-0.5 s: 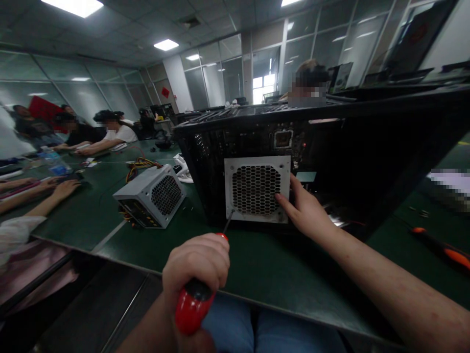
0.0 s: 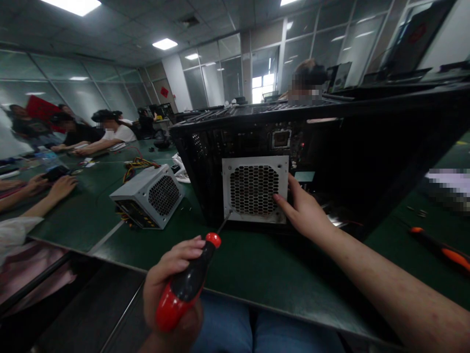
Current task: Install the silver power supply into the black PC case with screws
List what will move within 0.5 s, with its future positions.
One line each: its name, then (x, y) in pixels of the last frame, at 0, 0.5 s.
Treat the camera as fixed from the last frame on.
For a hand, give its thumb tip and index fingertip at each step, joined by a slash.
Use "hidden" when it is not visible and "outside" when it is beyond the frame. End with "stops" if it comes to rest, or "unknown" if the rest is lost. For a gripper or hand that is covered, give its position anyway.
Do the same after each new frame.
red and black screwdriver: (198, 265) (227, 279)
left hand: (188, 325)/(187, 268) (256, 338)/(250, 328)

